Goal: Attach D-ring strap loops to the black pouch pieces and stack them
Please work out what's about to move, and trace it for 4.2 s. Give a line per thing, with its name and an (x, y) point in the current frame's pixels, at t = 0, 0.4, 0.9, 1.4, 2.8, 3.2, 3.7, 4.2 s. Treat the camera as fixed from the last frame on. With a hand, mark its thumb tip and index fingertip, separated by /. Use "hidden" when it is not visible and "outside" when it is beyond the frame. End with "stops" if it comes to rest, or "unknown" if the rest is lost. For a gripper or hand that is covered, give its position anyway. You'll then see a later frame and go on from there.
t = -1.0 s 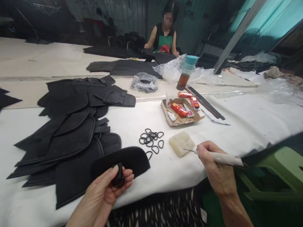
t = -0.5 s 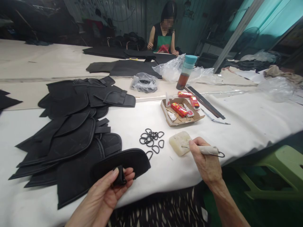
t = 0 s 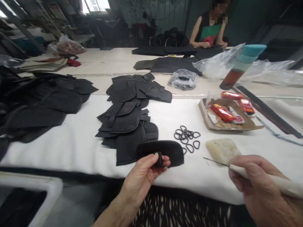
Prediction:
white-handled awl: (230, 164) (202, 165) (193, 163) (214, 174) (213, 175) (216, 175) (184, 169) (180, 165)
black pouch piece with strap: (160, 153) (159, 154) (159, 153) (158, 155) (53, 101) stops
black pouch piece with strap: (133, 144) (133, 144) (133, 144) (133, 144) (133, 144) (132, 142) (142, 137) (146, 148)
left hand: (158, 155)/(162, 157) (158, 157)/(164, 159) (157, 156)/(162, 159) (156, 154)/(159, 160) (97, 99)/(101, 95) (145, 140)/(148, 141) (142, 131)/(148, 129) (145, 132)/(148, 133)

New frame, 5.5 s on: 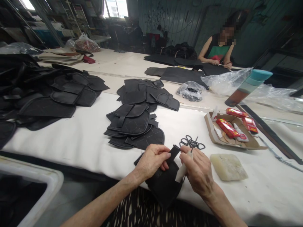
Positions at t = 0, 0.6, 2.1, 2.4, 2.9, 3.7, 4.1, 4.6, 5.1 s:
white-handled awl: (183, 169) (180, 173) (177, 195) (174, 183) (177, 182) (179, 185) (189, 168) (187, 171) (187, 168)
black pouch piece with strap: (163, 180) (167, 181) (157, 158) (158, 159) stops
black D-ring: (176, 148) (172, 153) hidden hidden hidden hidden hidden hidden hidden
left hand: (172, 154)/(173, 157) (171, 152)/(171, 149) (162, 156)/(167, 163) (158, 157)/(166, 165) (165, 165)/(171, 172) (161, 162)/(168, 169) (159, 162)/(165, 169) (159, 162)/(161, 168) (159, 162)/(162, 167)
right hand: (184, 156)/(178, 158) (179, 158)/(176, 161) (168, 172)/(166, 175) (167, 167)/(169, 170) (167, 169)/(170, 172) (171, 168)/(173, 171) (172, 156)/(179, 157) stops

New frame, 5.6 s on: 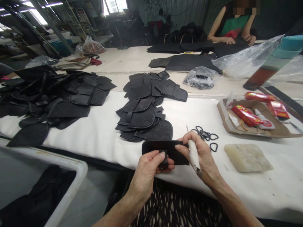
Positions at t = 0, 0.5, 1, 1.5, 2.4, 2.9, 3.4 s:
white-handled awl: (194, 156) (232, 167) (275, 179) outside outside (243, 164) (204, 152)
black pouch piece with strap: (166, 151) (164, 145) (164, 143) (161, 142) (161, 139) (162, 143) (161, 144)
left hand: (166, 152)/(169, 158) (163, 146)/(164, 149) (165, 145)/(166, 150) (165, 144)/(164, 147) (163, 143)/(164, 144) (165, 146)/(167, 149) (164, 147)/(169, 150)
right hand: (178, 146)/(185, 147) (205, 151)/(210, 150) (270, 179)/(248, 161) (287, 167)/(284, 180) (277, 157)/(281, 175) (217, 151)/(216, 159) (184, 142)/(185, 151)

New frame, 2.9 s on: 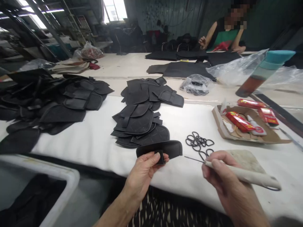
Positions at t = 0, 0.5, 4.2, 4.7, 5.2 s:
white-handled awl: (239, 173) (201, 160) hidden hidden hidden
black pouch piece with strap: (160, 150) (161, 151) (79, 97) stops
black pouch piece with strap: (134, 112) (134, 112) (142, 125) (142, 125) (142, 130)
left hand: (163, 154)/(165, 156) (161, 155)/(166, 157) (142, 135)/(144, 123) (138, 139)/(136, 142) (125, 132)/(121, 127)
right hand: (213, 159)/(214, 167) (181, 150)/(182, 159) unknown

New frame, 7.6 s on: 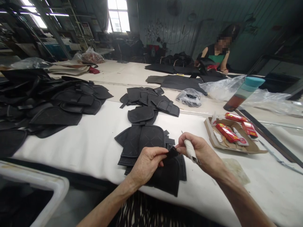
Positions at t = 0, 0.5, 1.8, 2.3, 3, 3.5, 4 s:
white-handled awl: (190, 149) (185, 153) (169, 208) (176, 190) (175, 187) (174, 189) (181, 165)
black pouch piece with strap: (163, 173) (164, 176) (158, 164) (158, 164) (158, 167) stops
black D-ring: (173, 149) (166, 151) hidden hidden hidden hidden hidden
left hand: (166, 154)/(172, 153) (165, 152)/(170, 152) (161, 161)/(165, 168) (159, 165)/(167, 173) (163, 172)/(170, 179) (161, 170)/(166, 184) (157, 165)/(163, 172)
right hand: (177, 148)/(181, 149) (172, 150)/(175, 149) (165, 189)/(161, 205) (168, 175)/(168, 174) (166, 174)/(168, 175) (167, 174)/(170, 177) (166, 157)/(172, 156)

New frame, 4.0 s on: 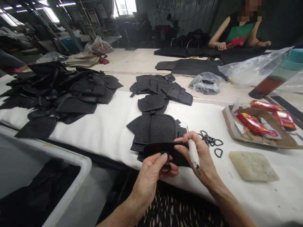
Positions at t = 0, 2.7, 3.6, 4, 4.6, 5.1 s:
white-handled awl: (194, 154) outside outside (293, 185) (211, 155) (204, 156)
black pouch piece with strap: (167, 154) (165, 142) (166, 139) (168, 144) (166, 145) (166, 146)
left hand: (167, 152)/(173, 159) (171, 147)/(170, 149) (169, 145)/(171, 145) (171, 146)/(172, 149) (168, 149)/(173, 151) (167, 149)/(174, 152)
right hand: (177, 145)/(184, 144) outside/(296, 181) (275, 164)/(280, 180) (273, 171)/(275, 180) (191, 145)/(191, 154) (186, 146)/(185, 154)

